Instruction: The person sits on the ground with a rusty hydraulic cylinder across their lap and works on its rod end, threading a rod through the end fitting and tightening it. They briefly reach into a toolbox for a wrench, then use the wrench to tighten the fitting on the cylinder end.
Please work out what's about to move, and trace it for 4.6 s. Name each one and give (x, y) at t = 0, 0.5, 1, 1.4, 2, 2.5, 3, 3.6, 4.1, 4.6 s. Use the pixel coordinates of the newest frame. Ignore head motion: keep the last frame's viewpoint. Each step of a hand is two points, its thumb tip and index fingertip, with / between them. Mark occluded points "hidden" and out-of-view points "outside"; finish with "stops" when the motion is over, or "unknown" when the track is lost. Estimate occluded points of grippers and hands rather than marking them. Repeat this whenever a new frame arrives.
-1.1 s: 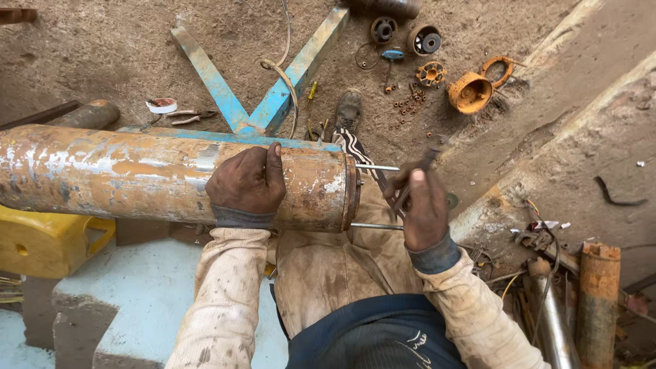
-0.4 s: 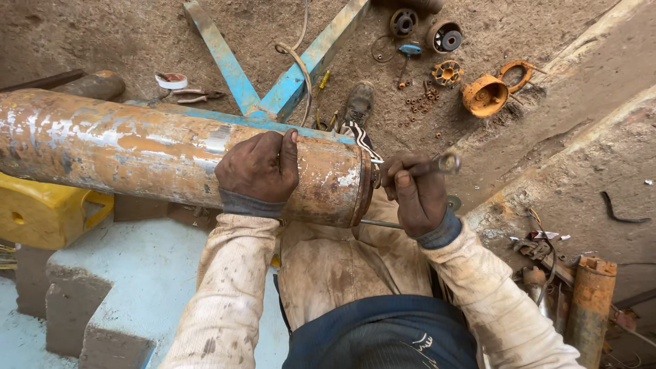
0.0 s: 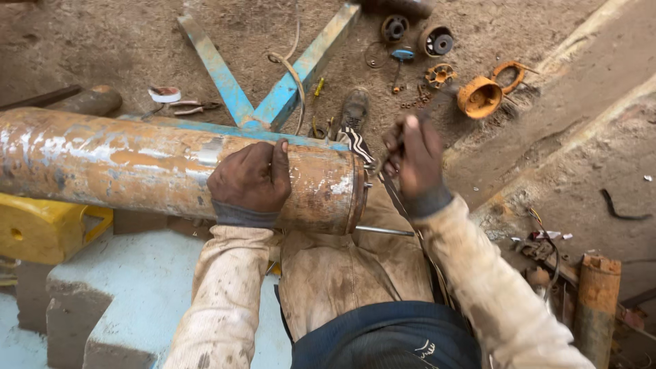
dark metal wrench: (402, 144) (389, 122) (408, 162) (389, 122) (393, 121) (407, 160) (394, 124) (398, 128) (405, 145) (392, 109)
left hand: (283, 142)/(270, 167) (285, 140)/(270, 165) (285, 142)/(271, 165) (284, 142)/(271, 166) (285, 141)/(271, 166) (286, 140)/(272, 164) (284, 141)/(271, 163) (287, 130)/(273, 153) (282, 136)/(269, 159) (285, 140)/(271, 163)
right hand: (408, 110)/(396, 117) (376, 120)/(366, 129) (391, 167)/(385, 161) (375, 102)/(366, 119) (400, 63)/(381, 86) (397, 145)/(385, 152) (380, 83)/(370, 110) (422, 61)/(401, 82) (389, 139)/(384, 138) (430, 25)/(411, 76)

